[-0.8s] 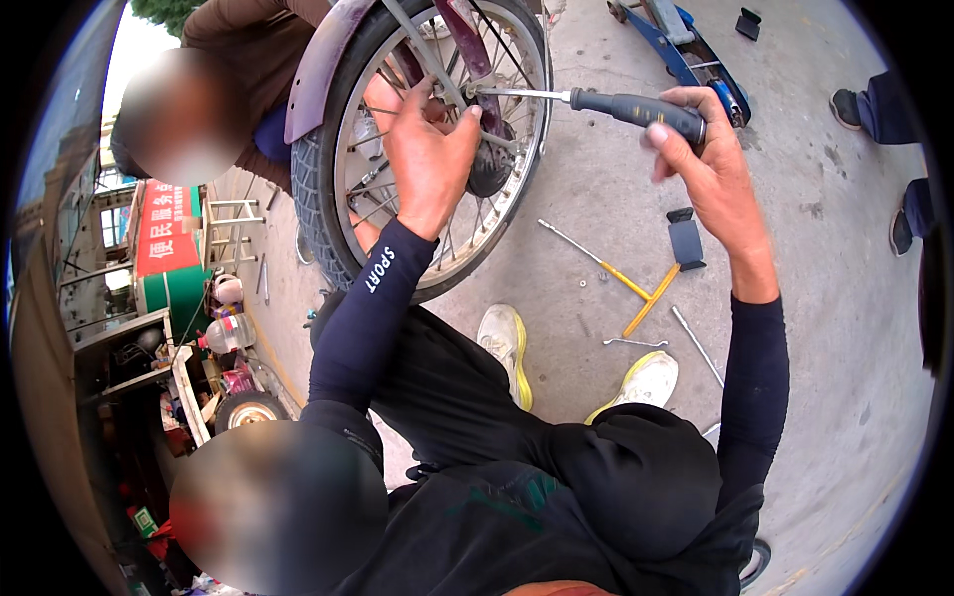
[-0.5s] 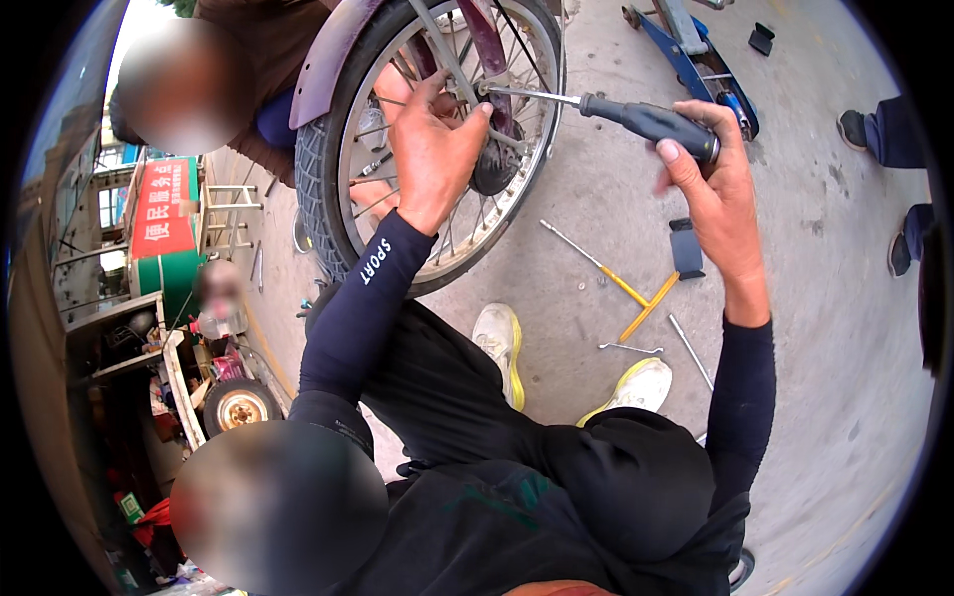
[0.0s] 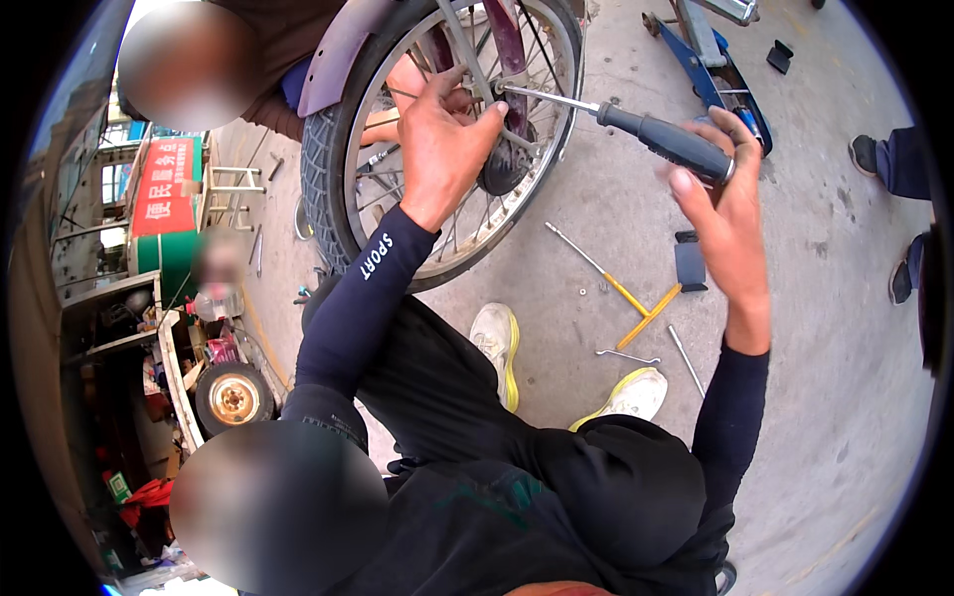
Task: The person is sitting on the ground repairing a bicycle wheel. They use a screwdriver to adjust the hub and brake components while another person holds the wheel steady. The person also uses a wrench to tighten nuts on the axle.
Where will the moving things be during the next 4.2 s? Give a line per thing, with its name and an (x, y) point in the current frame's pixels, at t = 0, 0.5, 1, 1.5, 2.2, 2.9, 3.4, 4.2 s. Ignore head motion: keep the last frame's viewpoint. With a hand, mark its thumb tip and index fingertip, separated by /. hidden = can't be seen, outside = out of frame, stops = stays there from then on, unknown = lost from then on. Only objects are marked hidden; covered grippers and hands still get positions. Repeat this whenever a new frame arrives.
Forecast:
screwdriver with dark gray handle: (629, 122) (625, 110) hidden hidden (638, 109) (660, 117) (703, 122) (682, 115)
left hand: (497, 106)/(454, 71) (488, 100)/(454, 67) (500, 102)/(468, 56) (505, 166)/(473, 117) (583, 307)/(578, 300) (551, 156)/(551, 149) (526, 124)/(512, 111) (483, 121)/(474, 108)
right hand: (685, 133)/(690, 139) (676, 125)/(695, 117) (693, 92)/(692, 105) (684, 113)/(690, 104) (686, 130)/(699, 119) (708, 133)/(712, 129) (741, 134)/(742, 133) (729, 127)/(731, 132)

